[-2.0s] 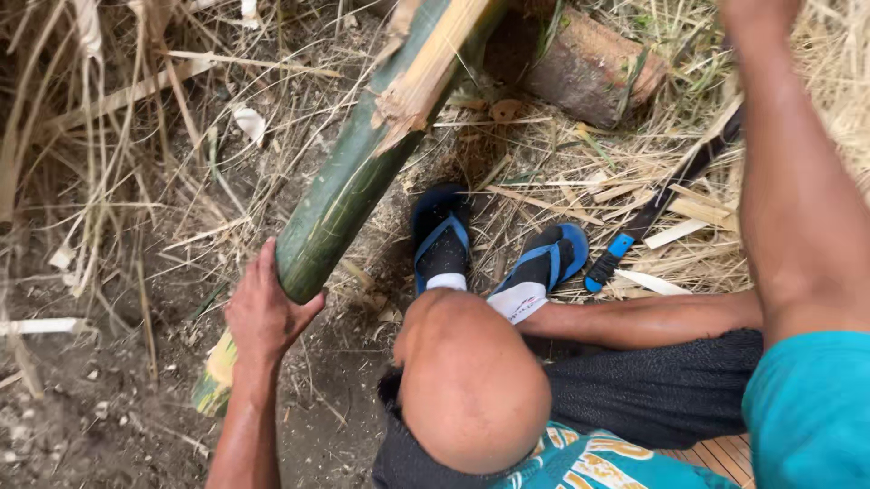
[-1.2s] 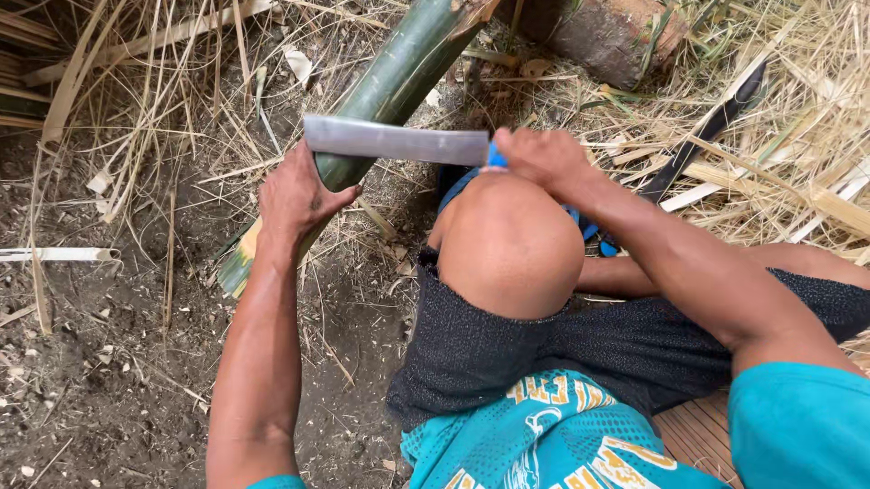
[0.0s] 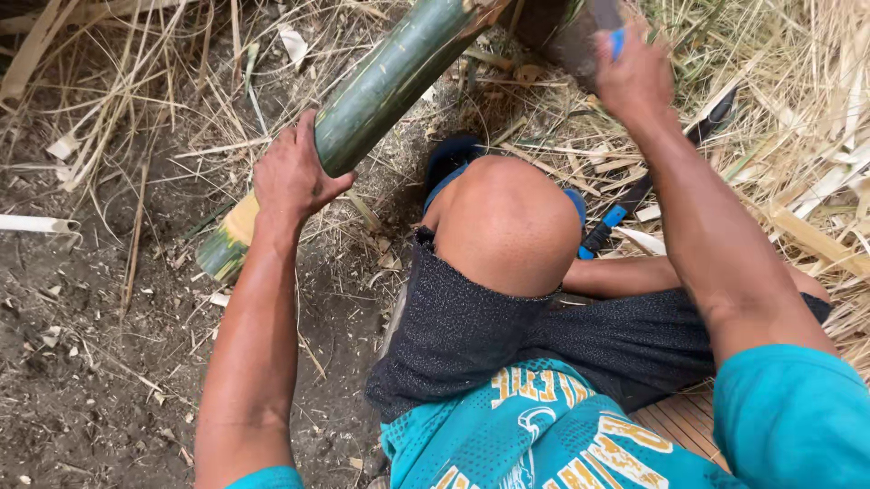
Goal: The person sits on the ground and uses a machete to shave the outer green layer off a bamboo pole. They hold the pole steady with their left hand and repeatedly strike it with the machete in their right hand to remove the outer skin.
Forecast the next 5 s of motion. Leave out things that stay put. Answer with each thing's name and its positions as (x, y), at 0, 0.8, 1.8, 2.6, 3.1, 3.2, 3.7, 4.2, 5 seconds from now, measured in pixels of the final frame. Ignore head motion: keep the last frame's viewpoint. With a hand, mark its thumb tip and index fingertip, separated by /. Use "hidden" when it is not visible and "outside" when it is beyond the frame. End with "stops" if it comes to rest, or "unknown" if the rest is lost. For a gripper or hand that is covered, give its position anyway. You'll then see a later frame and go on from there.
green bamboo pole: (356, 115) (357, 126) (360, 129) (367, 136) (368, 154) (371, 144) (372, 147) (378, 149) (380, 151)
machete with blue handle: (608, 19) (619, 30) (549, 55) (463, 103) (441, 135) (558, 49) (600, 40) (611, 45) (555, 70)
left hand: (351, 182)/(309, 114) (355, 188)/(309, 118) (366, 181)/(321, 119) (369, 189)/(324, 125) (375, 196)/(329, 127) (378, 196)/(331, 128) (376, 197)/(331, 131) (381, 193)/(338, 135) (378, 194)/(337, 140)
right hand: (596, 44)/(613, 57) (601, 51)/(617, 65) (551, 95)/(579, 97) (538, 130)/(565, 125) (529, 138)/(556, 123) (549, 103)/(583, 98) (575, 73)/(605, 80) (585, 58)/(615, 64) (567, 114)/(590, 113)

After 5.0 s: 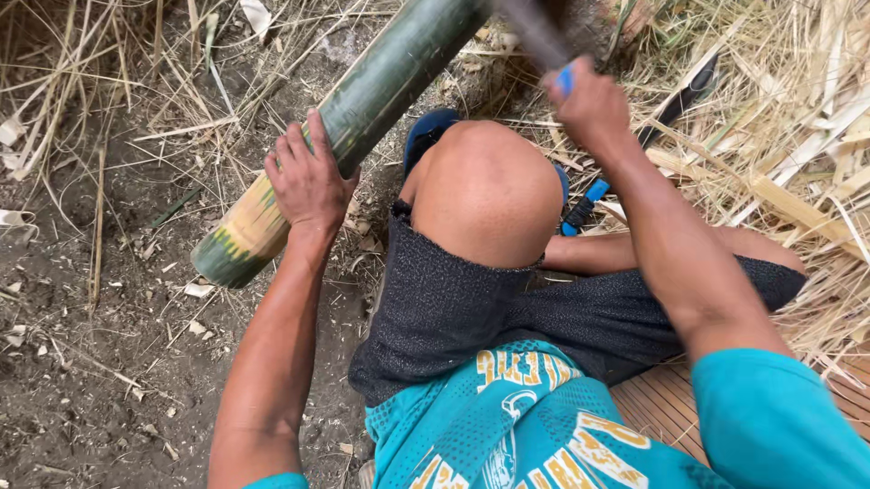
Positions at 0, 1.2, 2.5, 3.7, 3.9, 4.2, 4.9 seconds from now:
green bamboo pole: (353, 125) (325, 109) (313, 106) (343, 124) (345, 123) (347, 120) (322, 109)
machete with blue handle: (534, 34) (430, 66) (413, 77) (577, 19) (433, 84) (577, 17) (493, 37)
left hand: (354, 171)/(307, 112) (335, 161)/(279, 88) (328, 149)/(273, 79) (351, 162)/(302, 100) (350, 163)/(306, 104) (356, 170)/(307, 111) (323, 172)/(272, 96)
right hand: (547, 81)/(571, 80) (508, 98)/(542, 90) (499, 100)/(531, 84) (555, 48)/(582, 55) (530, 102)/(558, 92) (579, 50)/(611, 57) (516, 98)/(542, 93)

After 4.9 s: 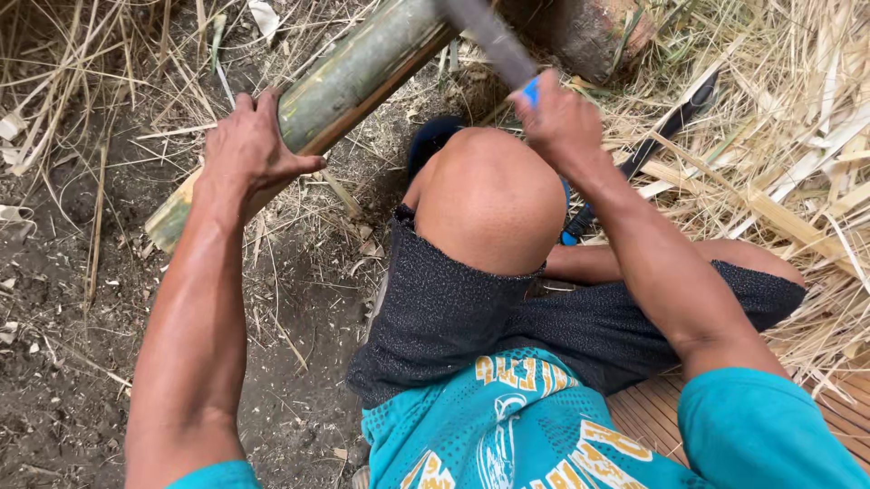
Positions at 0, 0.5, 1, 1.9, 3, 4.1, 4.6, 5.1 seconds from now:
green bamboo pole: (321, 109) (313, 109) (313, 114) (337, 121) (347, 132) (358, 133) (362, 134) (345, 119)
machete with blue handle: (495, 41) (433, 56) (421, 97) (446, 67) (527, 58) (642, 13) (536, 30) (594, 73)
left hand: (320, 172)/(270, 94) (316, 162)/(270, 94) (323, 168)/(271, 94) (338, 180)/(284, 107) (341, 171)/(303, 120) (342, 167)/(322, 130) (347, 172)/(327, 138) (341, 177)/(291, 111)
right hand: (516, 103)/(543, 98) (512, 93)/(535, 89) (511, 116)/(536, 106) (521, 114)/(549, 102) (549, 98)/(581, 88) (602, 20)/(633, 21) (584, 62)/(621, 59) (599, 99)/(580, 130)

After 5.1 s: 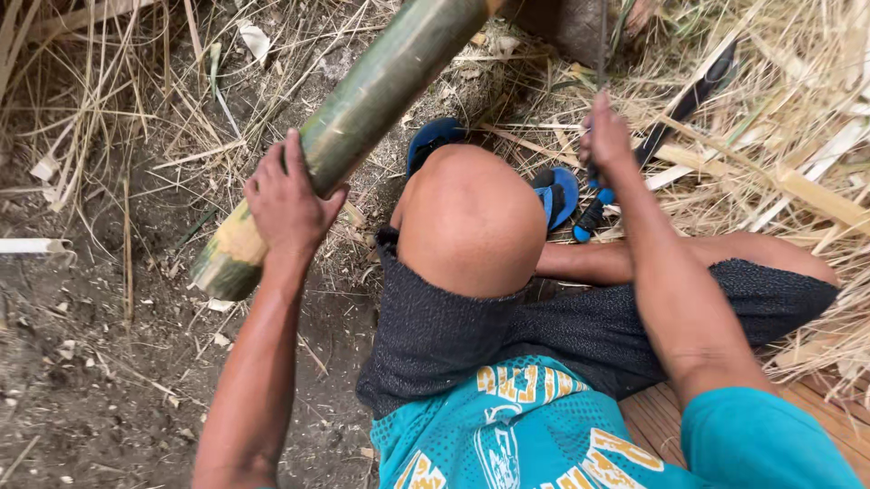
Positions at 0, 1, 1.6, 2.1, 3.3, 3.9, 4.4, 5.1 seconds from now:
green bamboo pole: (343, 136) (392, 64) (298, 179) (312, 161) (332, 151) (351, 123) (350, 127) (363, 137)
machete with blue handle: (602, 57) (584, 47) (593, 37) (427, 76) (424, 86) outside (527, 12) (456, 70)
left hand: (345, 193)/(289, 135) (463, 7)/outside (311, 248)/(265, 149) (346, 182)/(302, 103) (365, 183)/(318, 105) (380, 168)/(327, 87) (377, 163)/(329, 78) (390, 173)/(339, 92)
right hand: (608, 85)/(591, 119) (570, 116)/(556, 138) (579, 97)/(592, 94) (511, 102)/(543, 77) (517, 86)/(550, 63) (579, 24)/(615, 16) unknown

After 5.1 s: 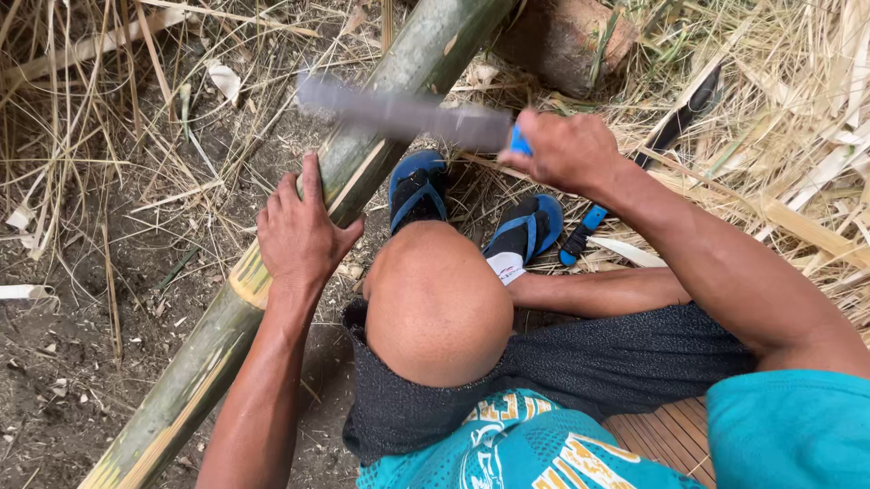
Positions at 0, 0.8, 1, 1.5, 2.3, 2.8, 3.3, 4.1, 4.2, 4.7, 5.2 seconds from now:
green bamboo pole: (333, 193) (335, 177) (333, 175) (301, 192) (284, 189) (287, 192) (287, 191) (294, 206) (301, 201) (297, 216) (301, 218)
machete with blue handle: (424, 117) (670, 2) outside (591, 50) (450, 45) (447, 53) (545, 20) (671, 4) (627, 3) (595, 30) (532, 62)
left hand: (362, 224)/(305, 152) (361, 216)/(305, 141) (361, 214)/(305, 140) (331, 222)/(293, 139) (334, 206)/(274, 127) (339, 212)/(280, 138) (337, 209)/(277, 135) (356, 208)/(303, 138) (358, 209)/(300, 138) (360, 212)/(302, 141) (371, 214)/(311, 147)

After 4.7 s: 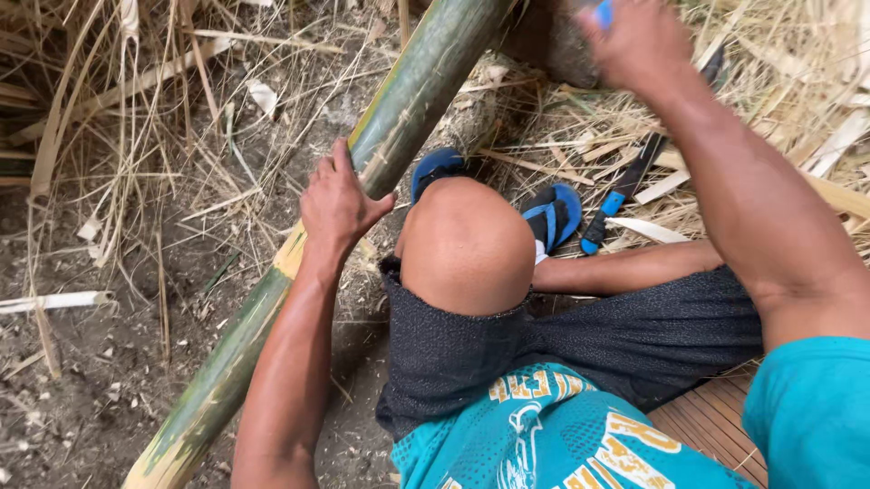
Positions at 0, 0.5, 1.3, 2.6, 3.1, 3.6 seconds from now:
green bamboo pole: (333, 206) (337, 208) (337, 228) (324, 200) (318, 214) (314, 202)
machete with blue handle: (601, 14) (543, 49) (462, 99) (611, 19) (624, 8) (648, 2)
left hand: (390, 201)/(336, 138) (400, 203)/(345, 142) (406, 209)/(352, 148) (375, 191)/(329, 129) (369, 187)/(331, 122) (378, 190)/(337, 122)
right hand: (573, 26)/(610, 22) outside/(672, 5) (545, 125)/(585, 105) (604, 58)/(641, 29) (600, 17)/(609, 39) (607, 7)/(632, 21)

